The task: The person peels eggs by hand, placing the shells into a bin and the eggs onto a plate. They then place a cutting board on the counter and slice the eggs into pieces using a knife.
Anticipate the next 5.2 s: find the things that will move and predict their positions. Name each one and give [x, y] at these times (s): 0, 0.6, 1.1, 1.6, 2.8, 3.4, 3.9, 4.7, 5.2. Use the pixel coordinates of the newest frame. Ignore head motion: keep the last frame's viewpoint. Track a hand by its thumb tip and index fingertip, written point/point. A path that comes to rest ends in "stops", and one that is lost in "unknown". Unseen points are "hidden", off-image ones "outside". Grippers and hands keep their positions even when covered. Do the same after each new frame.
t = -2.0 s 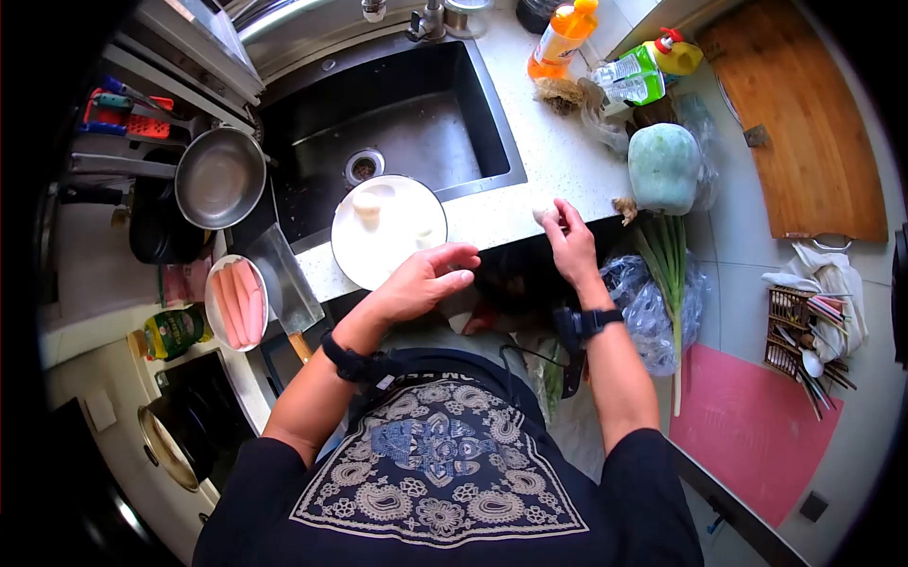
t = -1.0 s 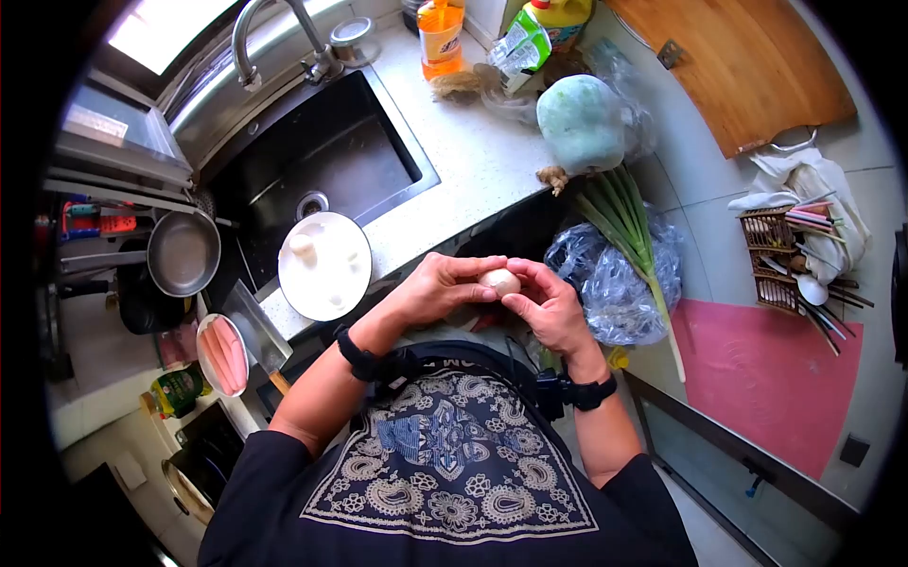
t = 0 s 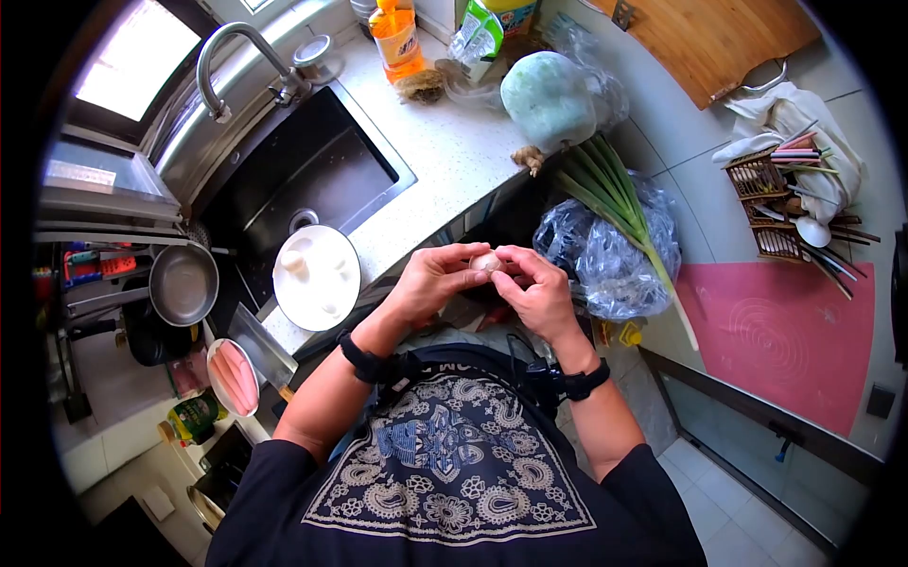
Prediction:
left hand: [486, 276]/[490, 248] [491, 272]/[493, 249] [491, 264]/[490, 241] [491, 258]/[488, 235] [485, 258]/[486, 235] [485, 260]/[487, 236] [489, 261]/[490, 238] [485, 267]/[489, 245] [483, 272]/[492, 246]
right hand: [499, 275]/[502, 251] [503, 263]/[503, 252] [501, 260]/[504, 247] [505, 250]/[506, 241] [514, 248]/[511, 243] [503, 256]/[502, 242] [505, 262]/[500, 245] [502, 265]/[503, 249] [514, 256]/[504, 256]

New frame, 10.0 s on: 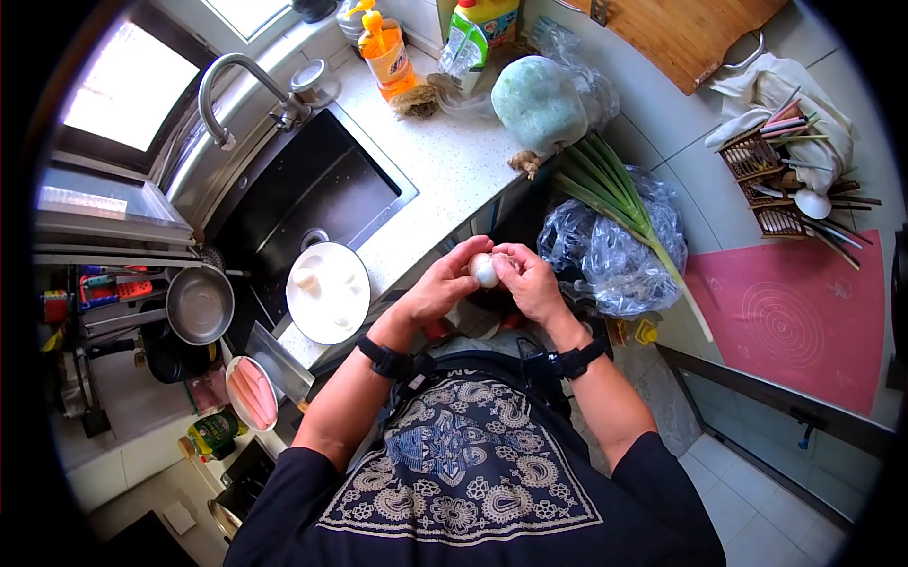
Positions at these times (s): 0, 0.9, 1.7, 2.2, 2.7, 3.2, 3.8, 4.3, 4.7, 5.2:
white egg: [484, 269] [484, 265] [478, 265] [475, 272] [476, 281] [476, 276] [451, 295] [420, 291] [414, 288] [399, 286]
left hand: [485, 280]/[490, 237] [480, 272]/[487, 244] [487, 273]/[486, 240] [488, 282]/[486, 240] [477, 303]/[491, 248] [489, 281]/[479, 237] [463, 301]/[475, 270] [428, 296]/[435, 259] [415, 293]/[428, 252] [409, 292]/[421, 260]
right hand: [497, 258]/[494, 253] [500, 260]/[502, 250] [489, 268]/[494, 256] [494, 268]/[494, 257] [490, 274]/[486, 267] [490, 272]/[489, 264] [515, 264]/[518, 254] [441, 293]/[441, 278] [437, 281]/[438, 281] [470, 272]/[472, 269]

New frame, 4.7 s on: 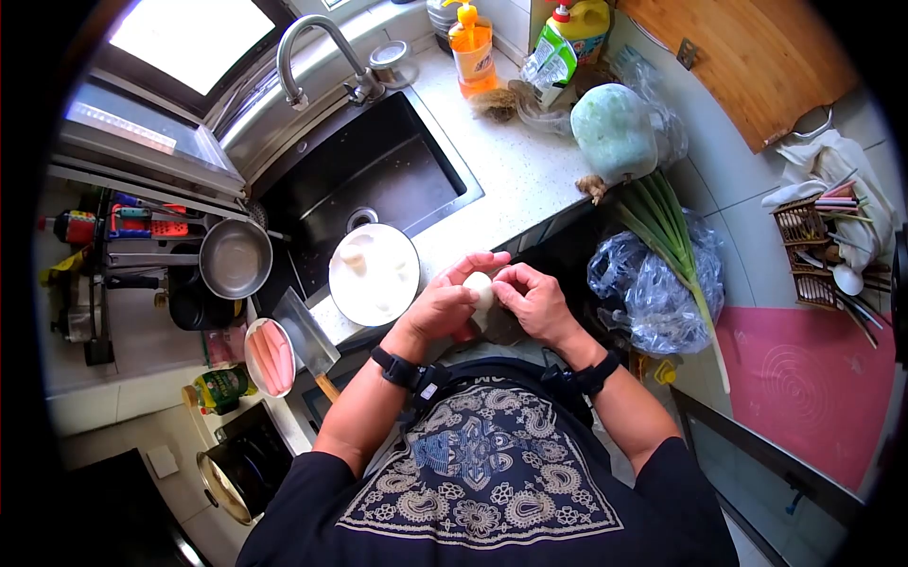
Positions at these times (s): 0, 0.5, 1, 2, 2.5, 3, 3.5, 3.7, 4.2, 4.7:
white egg: [478, 289] [464, 285] [416, 290] [353, 298] stops
cream-colored egg: [353, 259] [353, 259] [353, 259] [353, 259] [432, 257] [494, 276] [503, 284] [504, 284] [501, 289] [498, 276]
left hand: [478, 294]/[495, 256] [469, 292]/[487, 262] [372, 280]/[358, 260] [360, 272]/[351, 250] [444, 280]/[432, 241] [490, 297]/[496, 258] [499, 302]/[507, 267] [502, 303]/[508, 267] [502, 310]/[506, 274] [500, 288]/[508, 263]
right hand: [497, 286]/[497, 286] [527, 283]/[529, 280] [554, 302]/[558, 293] [556, 310]/[559, 302] [493, 272]/[495, 260] [496, 284]/[493, 260] [507, 292]/[505, 266] [510, 293]/[505, 267] [510, 297]/[501, 274] [533, 288]/[520, 271]

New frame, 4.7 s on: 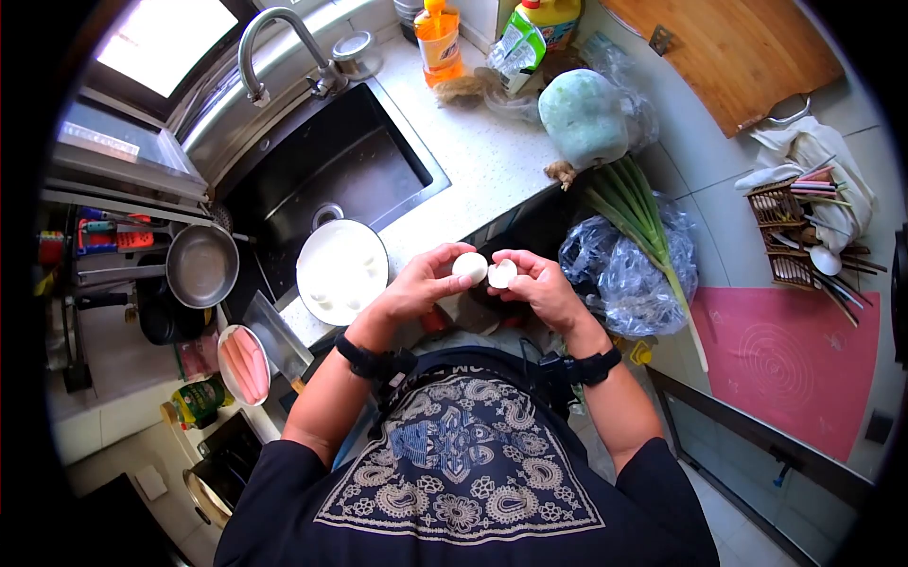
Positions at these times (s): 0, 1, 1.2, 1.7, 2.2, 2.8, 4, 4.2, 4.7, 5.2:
cream-colored egg: [470, 268] [527, 261] [530, 265] [531, 266] [530, 272] [528, 269] [519, 268] [516, 270] [515, 255] [509, 263]
white eggshell piece: [502, 274] [542, 278] hidden hidden hidden hidden [542, 278] [544, 270] [539, 269] [534, 268]
left hand: [473, 280]/[479, 253] [533, 270]/[537, 255] [532, 267]/[537, 253] [531, 275]/[538, 256] [529, 276]/[538, 261] [519, 271]/[532, 258] [526, 286]/[530, 259] [526, 286]/[530, 258] [523, 272]/[529, 238] [520, 273]/[516, 248]
right hand: [506, 278]/[492, 261] [539, 272]/[530, 264] [543, 273]/[535, 262] [540, 273]/[534, 263] [544, 279]/[536, 264] [541, 270]/[531, 260] [532, 279]/[524, 264] [537, 268]/[526, 263] [530, 266]/[520, 261] [521, 276]/[518, 260]

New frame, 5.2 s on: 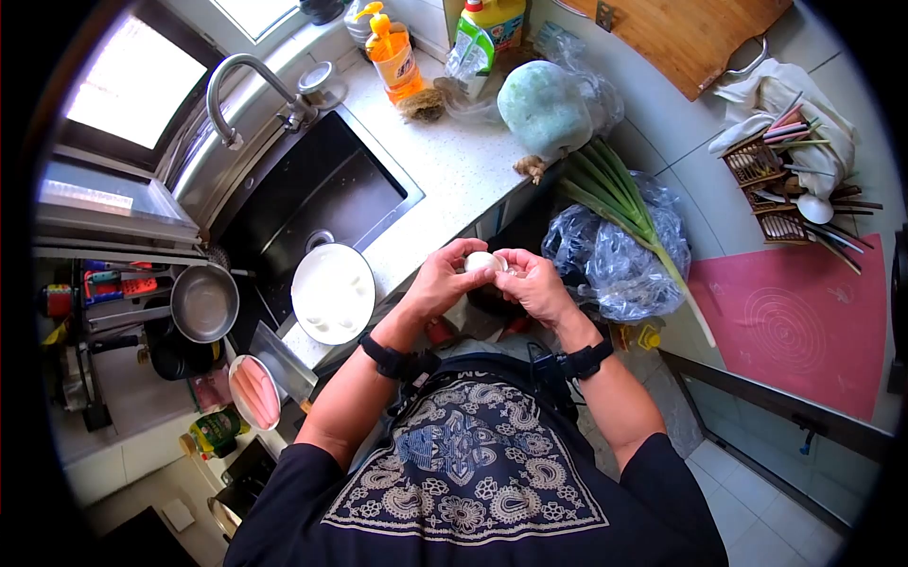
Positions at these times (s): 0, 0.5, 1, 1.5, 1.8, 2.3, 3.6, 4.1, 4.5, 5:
cream-colored egg: [481, 264] [479, 264] [484, 275] [486, 277] [483, 275] [460, 262] hidden hidden hidden hidden
left hand: [492, 272]/[487, 248] [485, 265]/[483, 247] [488, 275]/[490, 261] [488, 281]/[491, 260] [476, 276]/[481, 255] [449, 258]/[459, 247] [324, 305]/[323, 292] [303, 303]/[297, 291] [292, 316]/[285, 302] [299, 332]/[293, 321]
right hand: [493, 274]/[490, 259] [498, 270]/[492, 263] [498, 273]/[493, 271] [508, 268]/[498, 266] [513, 266]/[501, 267] [511, 271]/[508, 268] [493, 214]/[499, 199] outside unknown

